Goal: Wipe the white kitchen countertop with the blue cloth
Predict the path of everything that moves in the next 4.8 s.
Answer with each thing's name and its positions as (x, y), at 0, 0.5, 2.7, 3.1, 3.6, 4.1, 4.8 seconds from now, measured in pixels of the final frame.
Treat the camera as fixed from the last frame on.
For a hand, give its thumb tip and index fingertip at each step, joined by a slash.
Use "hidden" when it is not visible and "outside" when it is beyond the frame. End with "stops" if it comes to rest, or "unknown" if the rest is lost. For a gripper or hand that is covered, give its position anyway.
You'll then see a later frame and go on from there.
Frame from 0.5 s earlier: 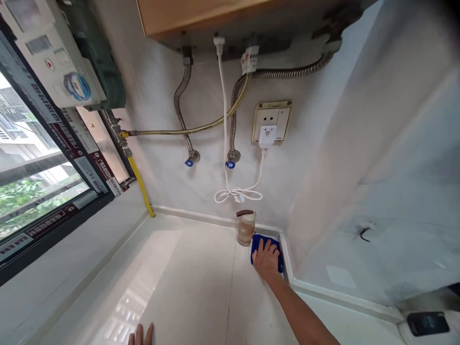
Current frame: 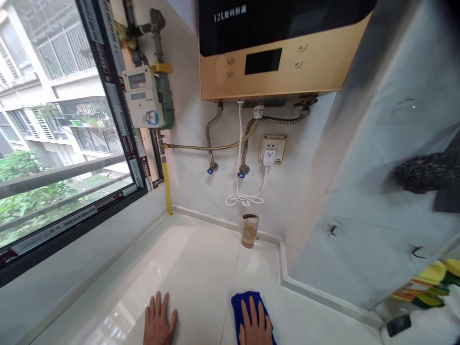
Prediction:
blue cloth: (250, 312) (244, 320) (245, 336) (237, 282) (180, 276) outside (217, 257)
left hand: (172, 313)/(166, 296) outside/(128, 335) outside outside outside outside outside
right hand: (244, 325)/(242, 301) (240, 330)/(237, 305) outside/(237, 342) (232, 288)/(232, 273) (172, 285)/(174, 267) outside (217, 265)/(217, 252)

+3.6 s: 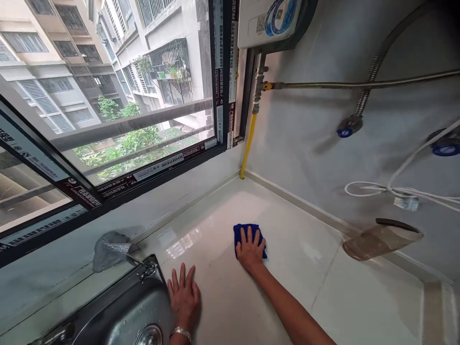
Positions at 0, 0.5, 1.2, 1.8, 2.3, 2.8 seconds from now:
blue cloth: (249, 240) (214, 287) (296, 240) (256, 196) (196, 219) (166, 262)
right hand: (240, 244)/(243, 229) (220, 305)/(207, 285) (295, 249)/(295, 234) (248, 200)/(254, 193) (188, 228)/(191, 214) (170, 274)/(158, 262)

